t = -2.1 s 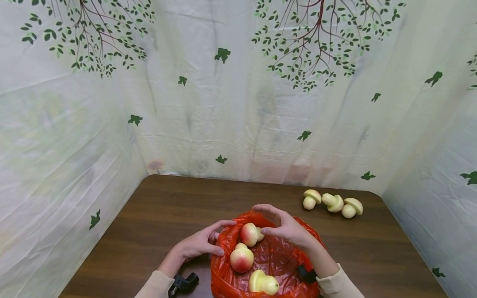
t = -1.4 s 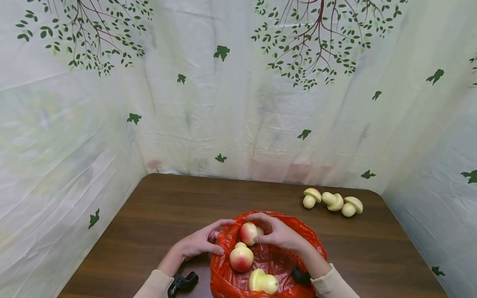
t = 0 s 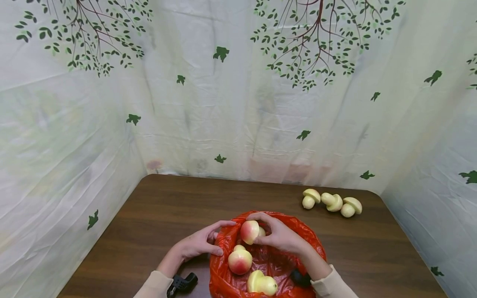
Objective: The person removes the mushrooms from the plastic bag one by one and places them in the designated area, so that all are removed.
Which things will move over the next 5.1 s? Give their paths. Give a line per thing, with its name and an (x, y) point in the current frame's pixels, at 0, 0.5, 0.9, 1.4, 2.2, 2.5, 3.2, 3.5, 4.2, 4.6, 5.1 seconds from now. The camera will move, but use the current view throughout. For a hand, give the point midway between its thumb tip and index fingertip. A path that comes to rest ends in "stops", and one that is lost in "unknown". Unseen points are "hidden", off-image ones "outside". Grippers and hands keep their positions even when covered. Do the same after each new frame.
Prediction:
red-capped toy mushroom: (252, 233) (271, 212) (298, 200) (311, 205) (314, 212) (314, 214) (314, 214) (314, 214) (314, 214) (314, 217) (316, 219)
right hand: (242, 228) (263, 209) (290, 198) (305, 203) (307, 209) stops

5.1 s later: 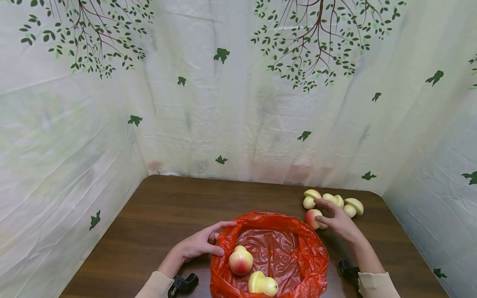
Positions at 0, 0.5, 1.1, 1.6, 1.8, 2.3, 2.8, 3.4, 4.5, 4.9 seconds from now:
right hand: (308, 207) (307, 203) (299, 205) (286, 214) (282, 218) (268, 239) (260, 259) (256, 274) (257, 280) (257, 276)

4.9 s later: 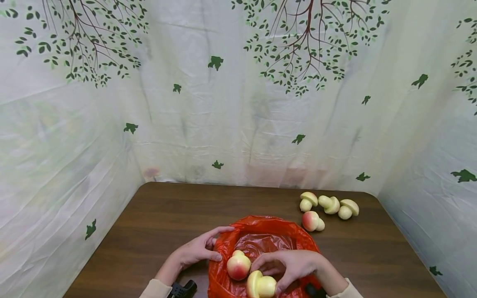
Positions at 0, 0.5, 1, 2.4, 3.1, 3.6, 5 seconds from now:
red-capped toy mushroom: (261, 286) (271, 263) (291, 231) (333, 213) (334, 219) (334, 219) (334, 223)
right hand: (255, 279) (268, 257) (289, 228) (331, 214) (331, 219) stops

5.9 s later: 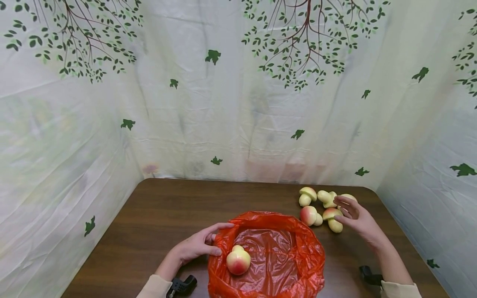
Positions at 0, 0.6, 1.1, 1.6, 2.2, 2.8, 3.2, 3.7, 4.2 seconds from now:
right hand: (328, 206) (310, 207) (286, 210) (260, 217) (241, 231) (232, 246) (230, 251) (229, 254) (231, 250)

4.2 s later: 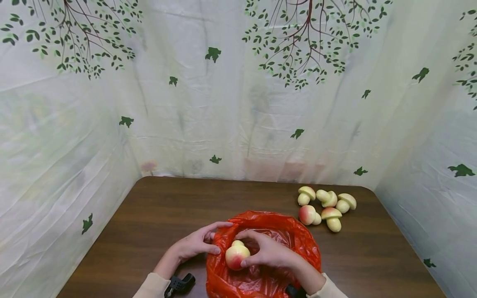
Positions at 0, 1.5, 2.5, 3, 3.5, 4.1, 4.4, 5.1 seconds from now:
red-capped toy mushroom: (238, 256) (281, 213) (322, 208) (344, 206) (354, 212) (354, 218) (353, 221) (352, 223)
right hand: (230, 249) (277, 208) (319, 203) (340, 201) (349, 206) (350, 214) (349, 217) (346, 218)

